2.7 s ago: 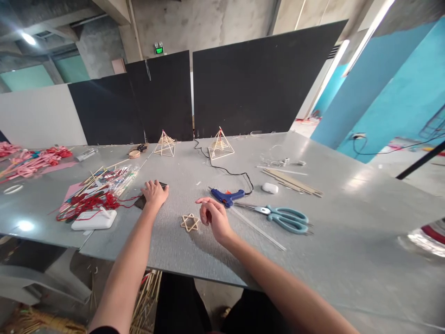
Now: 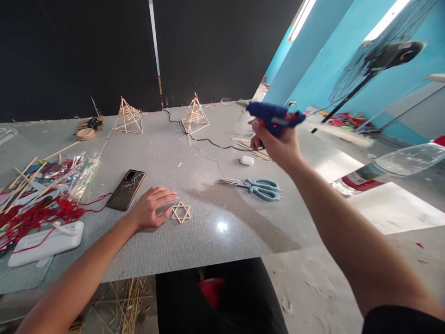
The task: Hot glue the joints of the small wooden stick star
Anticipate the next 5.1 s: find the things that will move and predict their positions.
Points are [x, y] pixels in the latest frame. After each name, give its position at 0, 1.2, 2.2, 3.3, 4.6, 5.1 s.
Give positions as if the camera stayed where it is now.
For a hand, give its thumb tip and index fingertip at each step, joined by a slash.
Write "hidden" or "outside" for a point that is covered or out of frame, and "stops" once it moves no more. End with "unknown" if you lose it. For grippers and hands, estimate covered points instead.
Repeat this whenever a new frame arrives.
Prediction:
blue hot glue gun: [275, 117] [240, 202] [239, 202] [239, 203] [237, 204] [235, 203]
left hand: [170, 209]/[180, 200] [184, 225]/[192, 206] [184, 225]/[191, 205] [185, 225]/[192, 203] [184, 226]/[187, 196] [185, 224]/[191, 204]
right hand: [253, 133]/[250, 138] [233, 205]/[226, 196] [232, 205]/[226, 198] [232, 206]/[226, 198] [228, 199]/[221, 196] [228, 197]/[221, 194]

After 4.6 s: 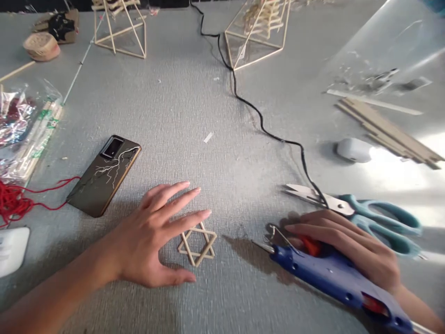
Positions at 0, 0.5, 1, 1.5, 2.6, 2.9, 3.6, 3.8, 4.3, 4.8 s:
blue hot glue gun: [332, 276] [335, 279] [339, 279] [337, 277] [338, 279] [342, 283] [334, 271] stops
left hand: [193, 284]/[208, 216] [195, 277]/[213, 234] [196, 276]/[215, 229] [194, 270]/[212, 235] [195, 270]/[213, 235] [193, 275]/[215, 221] [193, 278]/[202, 209] [193, 278]/[200, 206] stops
right hand: [300, 242]/[285, 233] [315, 254]/[290, 235] [322, 279]/[295, 242] [333, 296]/[299, 245] [336, 295]/[300, 246] [337, 300]/[301, 247] [301, 239]/[285, 228] [302, 236]/[285, 226] stops

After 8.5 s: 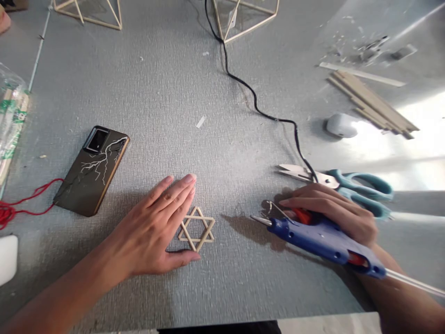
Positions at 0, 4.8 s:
blue hot glue gun: [323, 240] [320, 218]
right hand: [296, 218]/[280, 204] [306, 221]/[319, 210]

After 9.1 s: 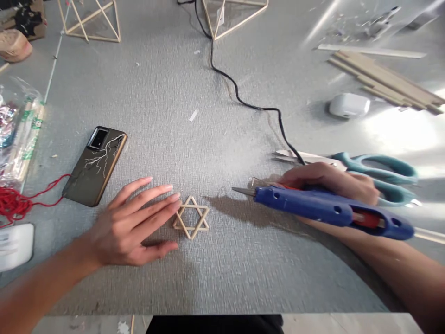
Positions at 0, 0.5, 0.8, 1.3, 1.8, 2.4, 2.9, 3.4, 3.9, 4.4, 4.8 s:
blue hot glue gun: [325, 209] [323, 208] [322, 208] [318, 204] [317, 202] [319, 205] [323, 204] [326, 203] [329, 202] [318, 202] [320, 205]
left hand: [175, 241]/[181, 206] [174, 242]/[180, 205] [173, 239]/[179, 204] [175, 237]/[181, 205] [178, 242]/[178, 204] [180, 244]/[173, 201] [179, 239]/[172, 196] [181, 251]/[178, 206] [182, 269]/[200, 241] [191, 256]/[166, 187] [193, 248]/[170, 193]

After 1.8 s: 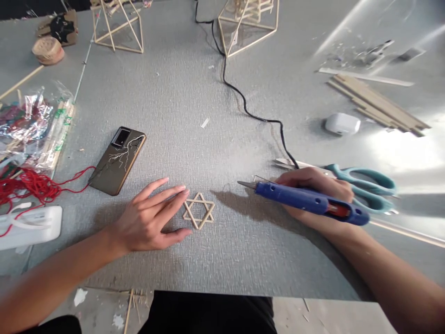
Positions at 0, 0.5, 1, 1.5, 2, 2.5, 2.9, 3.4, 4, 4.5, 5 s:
blue hot glue gun: [309, 200] [310, 202] [313, 202] [315, 202] [318, 201] [310, 201] [311, 204] [317, 205] stops
left hand: [189, 229]/[193, 194] [190, 231]/[189, 192] [189, 227]/[187, 189] [191, 236]/[192, 197] [190, 252]/[209, 228] [200, 241]/[186, 179] [202, 234]/[189, 184] [200, 230]/[188, 184] stops

